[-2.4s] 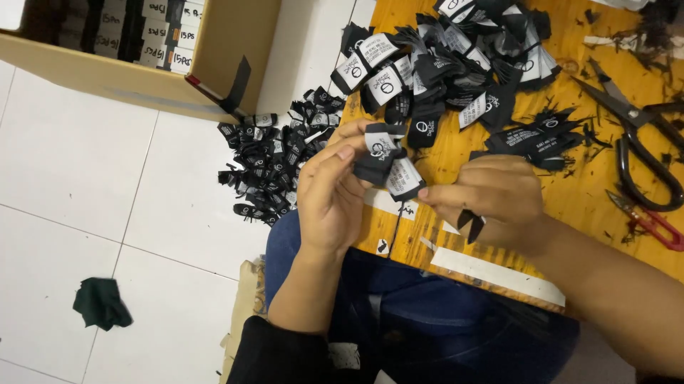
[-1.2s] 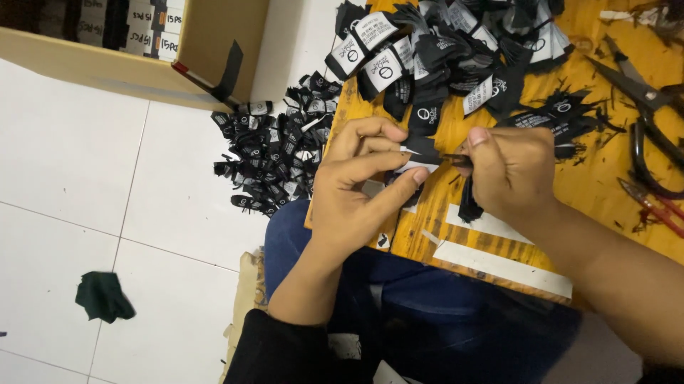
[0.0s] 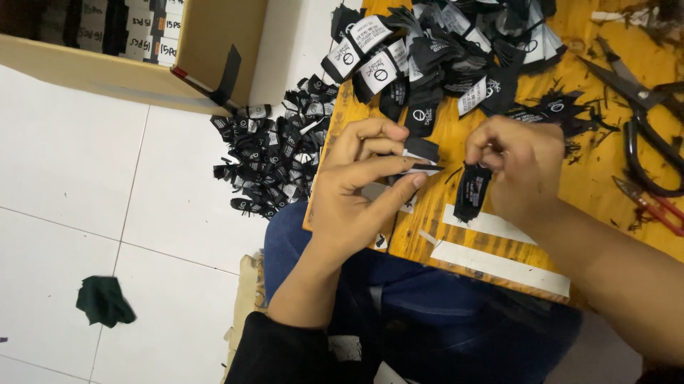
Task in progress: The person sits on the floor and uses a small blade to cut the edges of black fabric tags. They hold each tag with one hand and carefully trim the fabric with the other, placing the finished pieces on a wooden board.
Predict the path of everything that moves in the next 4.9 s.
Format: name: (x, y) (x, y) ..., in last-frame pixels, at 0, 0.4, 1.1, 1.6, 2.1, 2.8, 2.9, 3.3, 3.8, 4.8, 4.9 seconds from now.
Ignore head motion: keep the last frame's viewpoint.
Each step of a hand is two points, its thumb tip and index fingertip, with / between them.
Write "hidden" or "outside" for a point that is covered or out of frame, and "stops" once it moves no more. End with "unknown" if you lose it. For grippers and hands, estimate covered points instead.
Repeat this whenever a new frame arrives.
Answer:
bunch of black and white fabric tags: (417, 162) (419, 163) (420, 163) (423, 164) (425, 167) (422, 178) (422, 180) (420, 193) (401, 179) (405, 183) (405, 183)
small dark thread snips: hidden (501, 197) (496, 165) (498, 168) (502, 180) (498, 170) (498, 170) (495, 175) (441, 160) (437, 165) (438, 164)
left hand: (420, 183)/(421, 166) (418, 183)/(419, 159) (433, 188)/(421, 169) (429, 183)/(426, 171) (427, 181)/(420, 153) (424, 186)/(425, 172) (425, 193)/(418, 183) (418, 195)/(436, 182) (410, 178)/(416, 166) (415, 180)/(416, 176) (416, 180)/(417, 176)
right hand: (480, 152)/(470, 159) (430, 178)/(443, 176) (435, 158)/(443, 153) (433, 164)/(444, 143) (437, 173)/(450, 163) (439, 171)/(443, 160) (440, 172)/(445, 165) (438, 177)/(445, 171) (460, 139)/(452, 183) (451, 141)/(451, 184) (449, 141)/(451, 184)

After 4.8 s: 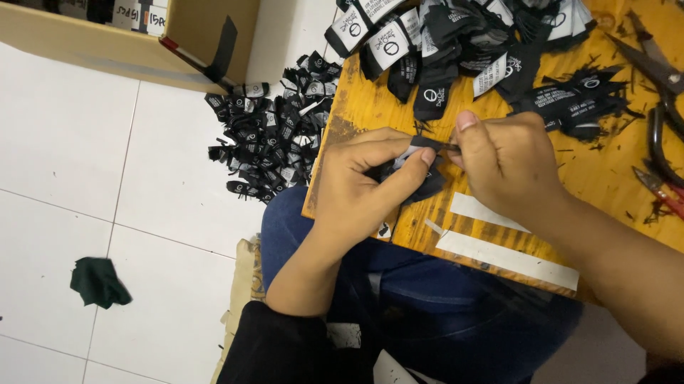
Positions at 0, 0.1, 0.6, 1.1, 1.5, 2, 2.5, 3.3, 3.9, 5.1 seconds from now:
left hand: (426, 164)/(428, 159) (428, 164)/(429, 159) (428, 163)/(429, 158) (429, 163)/(430, 158) (428, 161)/(432, 157) (427, 161)/(432, 157) (429, 161)/(433, 157) (437, 164)/(440, 160) stops
right hand: (467, 122)/(463, 168) (465, 121)/(464, 168) (463, 118)/(466, 170) (465, 115)/(468, 168) (466, 116)/(470, 173) (460, 113)/(472, 172) (464, 116)/(468, 173) (463, 118)/(474, 178) (461, 116)/(478, 177) (461, 118)/(485, 177)

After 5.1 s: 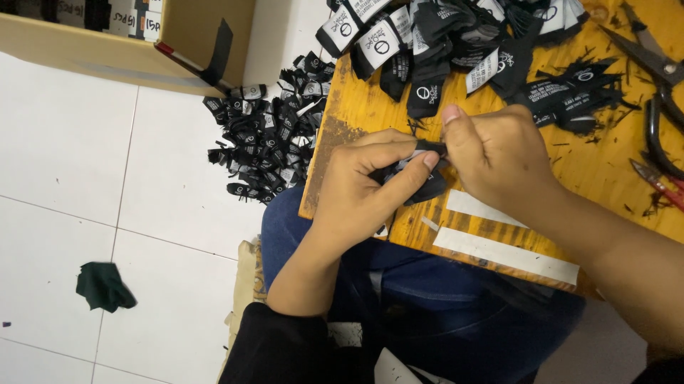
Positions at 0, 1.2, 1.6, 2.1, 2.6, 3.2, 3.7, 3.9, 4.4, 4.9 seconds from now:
bunch of black and white fabric tags: (416, 169) (407, 164) (405, 162) (404, 161) (402, 160) (401, 161) (401, 161) (402, 161) (403, 161) (408, 165)
left hand: (430, 166)/(435, 159) (421, 158)/(421, 156) (417, 155)/(420, 154) (416, 154)/(416, 155) (416, 152)/(417, 153) (415, 152)/(418, 154) (414, 151)/(417, 153) (415, 153)/(414, 157) (416, 153)/(417, 152) (420, 159)/(421, 157)
right hand: (450, 115)/(477, 173) (451, 110)/(464, 171) (456, 109)/(466, 169) (453, 108)/(466, 169) (455, 110)/(463, 171) (452, 106)/(472, 173) (451, 109)/(472, 173) (451, 108)/(475, 173) (452, 110)/(468, 170) (448, 108)/(466, 170)

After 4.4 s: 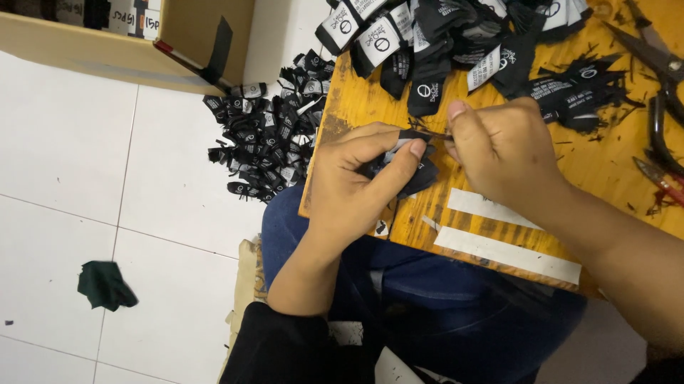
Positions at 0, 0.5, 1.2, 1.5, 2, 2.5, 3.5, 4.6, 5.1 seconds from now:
bunch of black and white fabric tags: (405, 161) (410, 165) (410, 163) (411, 151) (413, 157) (413, 160) (413, 164) (419, 157) (426, 161)
small dark thread snips: (444, 137) (442, 139) (445, 133) (487, 123) (505, 141) (504, 151) (495, 143) (507, 142) (503, 153)
left hand: (419, 154)/(420, 152) (423, 159)/(423, 158) (422, 158)/(426, 154) (416, 158)/(429, 130) (415, 161)/(431, 134) (418, 163)/(424, 137) (433, 161)/(392, 76) (429, 163)/(398, 109) (427, 157)/(417, 134)
right hand: (455, 110)/(471, 171) (451, 108)/(469, 170) (458, 107)/(468, 172) (442, 136)/(443, 125) (437, 141)/(447, 129) (434, 147)/(439, 135) (434, 145)/(440, 142) (451, 136)/(455, 130) (449, 141)/(458, 136)

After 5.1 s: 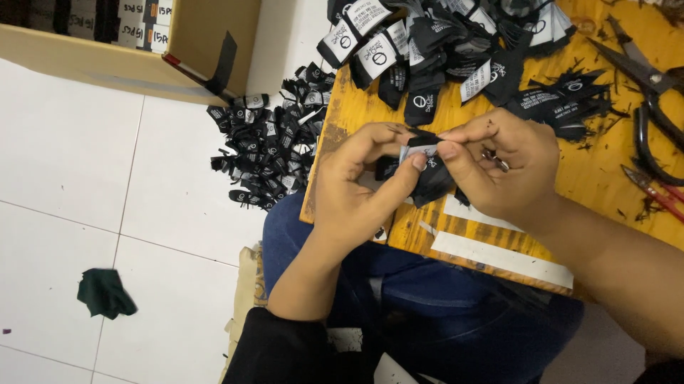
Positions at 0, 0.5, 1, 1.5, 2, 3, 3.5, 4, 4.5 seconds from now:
bunch of black and white fabric tags: (420, 166) (420, 168) (419, 165) (421, 178) (421, 183) (403, 175) stops
small dark thread snips: (494, 159) (495, 159) (496, 156) (480, 148) (484, 150) (435, 150) stops
left hand: (421, 163)/(411, 141) (416, 162)/(411, 144) (418, 166)/(395, 143) (414, 171)/(416, 152) (419, 176)/(421, 160) (410, 168)/(409, 152) (407, 162)/(403, 151) stops
right hand: (442, 148)/(451, 143) (431, 151)/(443, 138) (437, 143)/(447, 136) (447, 147)/(434, 127) (436, 160)/(436, 156) (449, 125)/(452, 174) (446, 126)/(452, 176) (443, 122)/(452, 172) (442, 121)/(452, 173)

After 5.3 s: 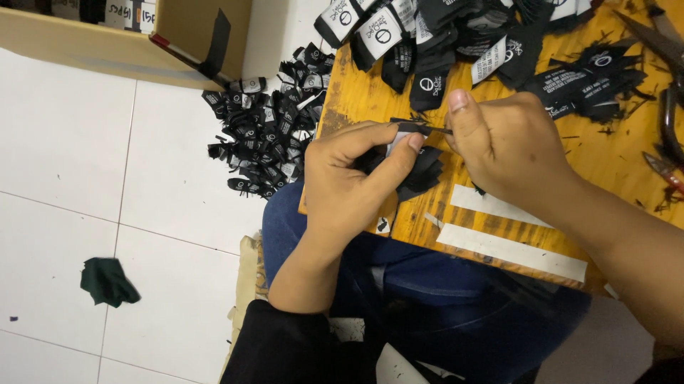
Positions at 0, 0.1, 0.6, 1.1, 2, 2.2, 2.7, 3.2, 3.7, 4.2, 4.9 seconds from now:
bunch of black and white fabric tags: (407, 158) (408, 158) (410, 160) (412, 160) (414, 162) (415, 162) (415, 162) (415, 162) (416, 162) (415, 162) (415, 146)
small dark thread snips: (440, 130) (441, 130) (443, 132) (443, 131) (439, 134) (440, 133) (443, 134) (442, 133) (443, 134) (441, 134) (503, 109)
left hand: (415, 146)/(413, 134) (416, 146)/(412, 134) (418, 147)/(416, 135) (419, 147)/(416, 138) (422, 149)/(420, 137) (422, 149)/(419, 137) (420, 149)/(421, 138) (422, 149)/(422, 138) (423, 149)/(423, 141) (425, 149)/(424, 141) (414, 151)/(411, 114)
right hand: (455, 99)/(471, 163) (455, 99)/(473, 164) (454, 101)/(466, 162) (455, 101)/(475, 164) (451, 103)/(461, 162) (451, 102)/(472, 165) (452, 102)/(474, 168) (453, 99)/(471, 162) (452, 103)/(471, 166) (450, 101)/(471, 163) (454, 127)/(450, 106)

